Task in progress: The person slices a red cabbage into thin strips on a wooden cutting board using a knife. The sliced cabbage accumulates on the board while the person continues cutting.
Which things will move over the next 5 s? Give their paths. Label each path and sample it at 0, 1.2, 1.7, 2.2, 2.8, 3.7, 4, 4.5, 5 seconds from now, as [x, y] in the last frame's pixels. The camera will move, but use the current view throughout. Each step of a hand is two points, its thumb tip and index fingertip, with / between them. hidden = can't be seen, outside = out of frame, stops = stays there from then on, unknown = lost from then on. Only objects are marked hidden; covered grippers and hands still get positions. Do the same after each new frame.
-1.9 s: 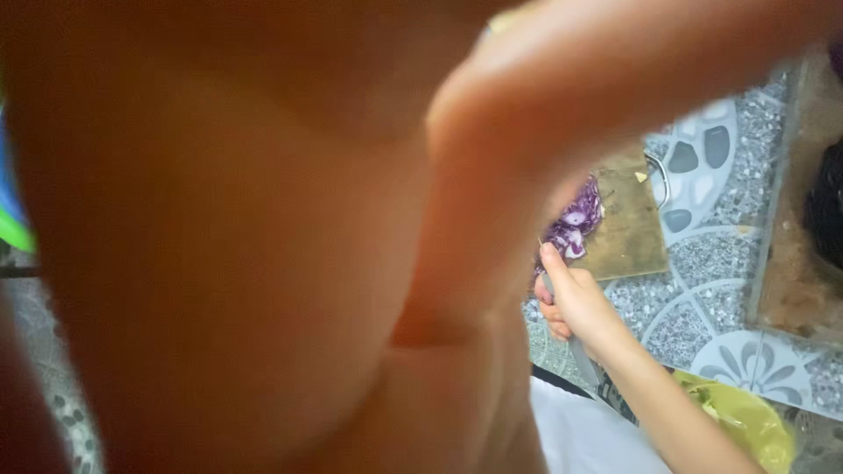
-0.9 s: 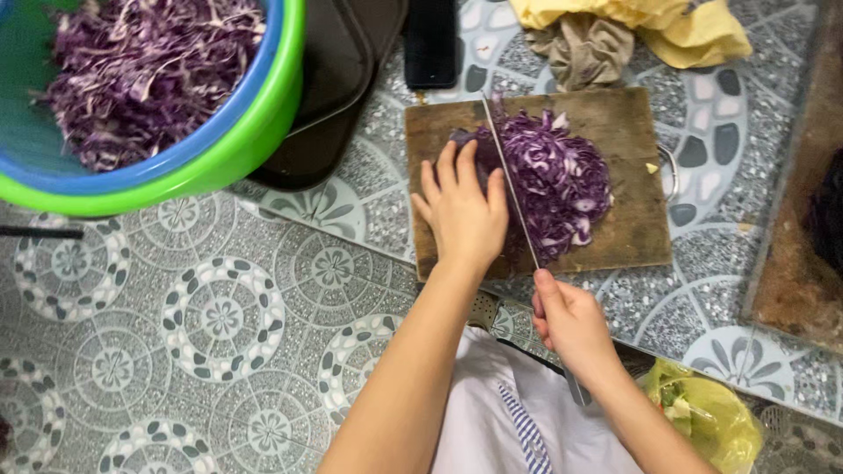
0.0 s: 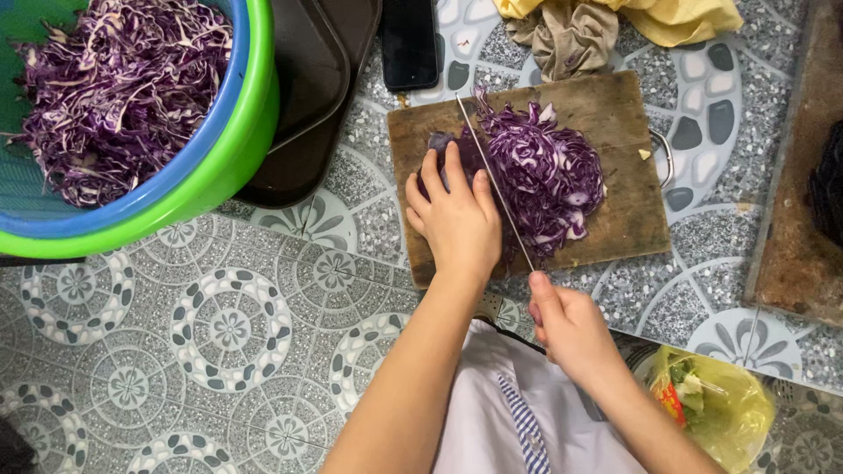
long steel kitchen knife: [510, 221] [519, 168] hidden hidden [514, 184] [501, 205] [498, 209] [494, 208] [493, 219]
right hand: [539, 278]/[540, 325] [545, 216]/[540, 258] [493, 180]/[488, 221] [505, 191]/[501, 232] [539, 230]/[533, 270] [529, 253]/[536, 294] [525, 258]/[534, 300] [521, 261]/[531, 298] [523, 272]/[537, 309]

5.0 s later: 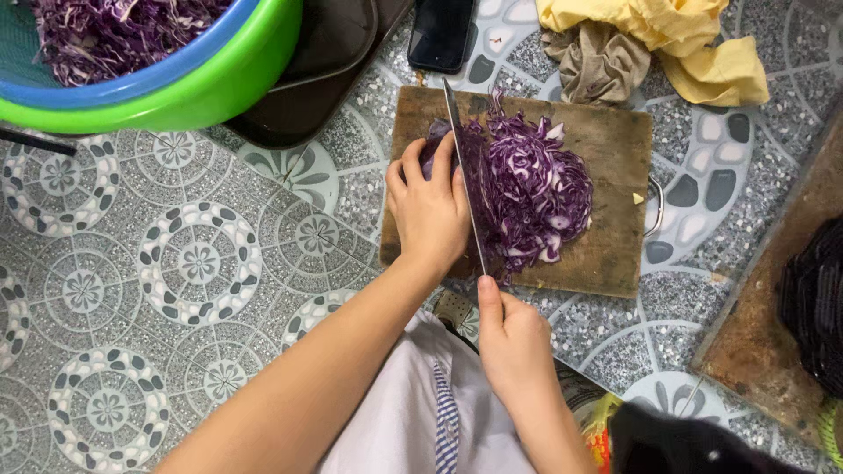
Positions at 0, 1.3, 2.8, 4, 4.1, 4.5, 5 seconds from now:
long steel kitchen knife: [474, 221] [466, 209] [475, 177] [485, 196] [488, 221] [493, 202] [474, 213]
left hand: [460, 173]/[452, 135] [461, 175]/[454, 144] [465, 178]/[463, 151] [467, 177]/[465, 151] [467, 178]/[465, 152] [467, 175]/[462, 148] [463, 174]/[458, 145]
right hand: [486, 280]/[491, 321] [472, 268]/[471, 308] [475, 229]/[476, 268] [487, 240]/[487, 281] [492, 259]/[490, 300] [499, 248]/[495, 294] [480, 269]/[480, 315]

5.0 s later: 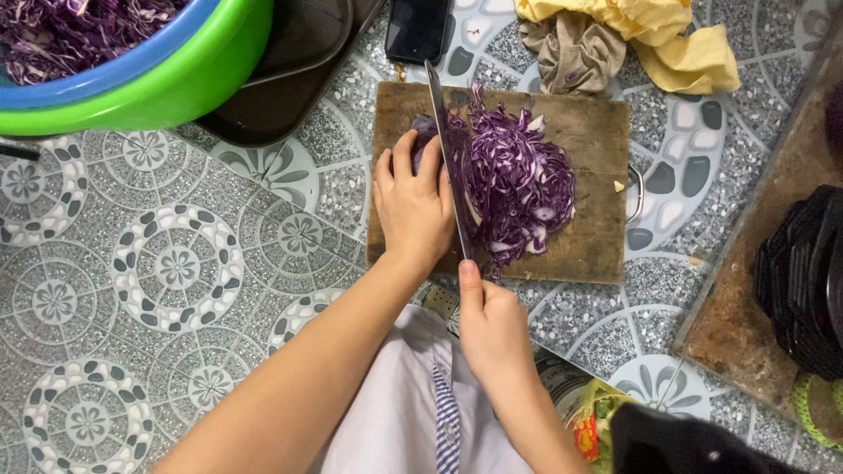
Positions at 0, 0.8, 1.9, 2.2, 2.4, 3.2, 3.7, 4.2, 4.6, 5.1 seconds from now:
long steel kitchen knife: [458, 207] [452, 209] [459, 216] [459, 217] [456, 216] [456, 206] [462, 188] [460, 169] [458, 120] [464, 177]
left hand: [446, 169]/[440, 139] [450, 174]/[443, 143] [445, 175]/[439, 145] [446, 174]/[438, 145] [446, 173]/[438, 146] [450, 174]/[441, 141] [452, 157]/[439, 125] [429, 172]/[412, 123] unknown
right hand: [467, 263]/[469, 309] [460, 264]/[463, 306] [470, 276]/[476, 318] [468, 275]/[475, 318] [468, 275]/[473, 317] [464, 260]/[473, 299] [468, 242]/[479, 282] [466, 218]/[474, 254] [470, 218]/[474, 227] [680, 242]/[650, 249]

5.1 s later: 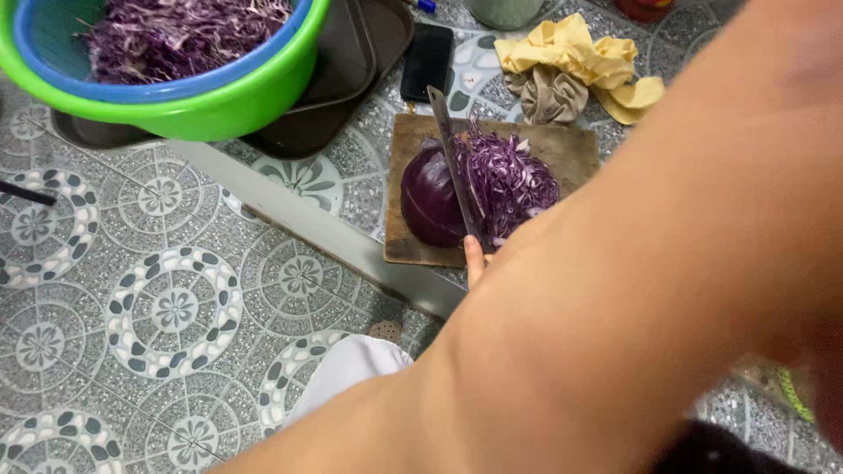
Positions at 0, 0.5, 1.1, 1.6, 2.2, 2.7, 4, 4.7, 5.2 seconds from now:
long steel kitchen knife: [464, 198] [455, 203] [448, 205] [443, 206] [451, 207] [453, 210] [452, 195] [459, 212] [461, 208]
left hand: [656, 269]/[683, 51] [766, 268]/[767, 53] [767, 286]/[764, 121] [820, 265]/[832, 141] [436, 176]/[423, 155] [443, 189]/[431, 158] [446, 195]/[437, 161] [447, 196]/[441, 163] [451, 197]/[449, 169]
right hand: [657, 239]/[633, 254] [477, 249]/[482, 272] [459, 264]/[467, 292] [455, 260]/[464, 292] [458, 254]/[463, 297] [463, 258]/[471, 304] [457, 242]/[460, 287] [460, 254]/[465, 300] [464, 254]/[467, 301]

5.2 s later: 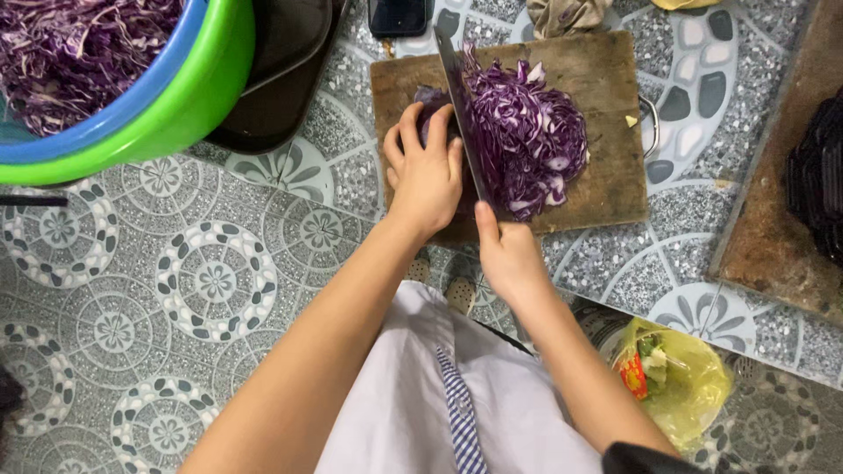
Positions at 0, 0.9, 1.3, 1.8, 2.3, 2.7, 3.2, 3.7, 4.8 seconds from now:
long steel kitchen knife: [472, 153] [476, 132] [459, 164] [457, 145] [486, 163] [457, 167] [453, 140] [458, 159] [472, 155]
left hand: [458, 144]/[451, 110] [456, 140]/[449, 108] [450, 140]/[435, 106] [458, 141]/[442, 110] [456, 140]/[450, 108] [456, 145]/[436, 109] [456, 140]/[440, 109] [451, 136]/[434, 103] [461, 138]/[447, 101]
right hand: [481, 206]/[491, 250] [492, 172]/[491, 225] [477, 225]/[486, 271] [466, 201]/[476, 245] [496, 216]/[500, 261] [473, 226]/[484, 272] [466, 196]/[479, 243] [470, 211]/[482, 259] [481, 204]/[494, 252]

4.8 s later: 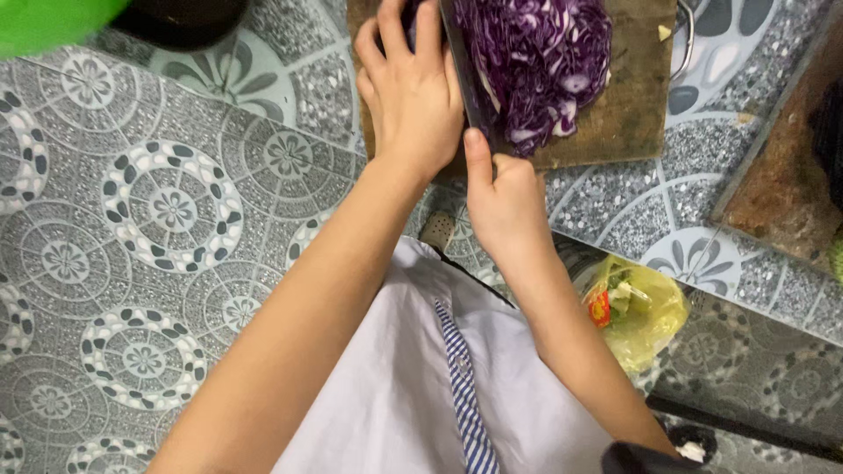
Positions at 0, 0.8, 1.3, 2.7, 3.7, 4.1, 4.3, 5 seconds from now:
long steel kitchen knife: [465, 72] [459, 82] [463, 76] [466, 44] [448, 90] [452, 95] [464, 92] [453, 50]
left hand: [453, 49]/outside [453, 64]/[436, 20] [457, 57]/[440, 13] [447, 54]/[443, 13] [453, 54]/[423, 7] [447, 51]/[429, 7] [446, 53]/[435, 10] [442, 65]/[436, 16]
right hand: [472, 134]/[482, 189] [469, 150]/[479, 196] [471, 144]/[480, 192] [473, 121]/[478, 175] [462, 163]/[472, 212] [465, 167]/[472, 216] [474, 163]/[477, 218] [464, 131]/[467, 179]

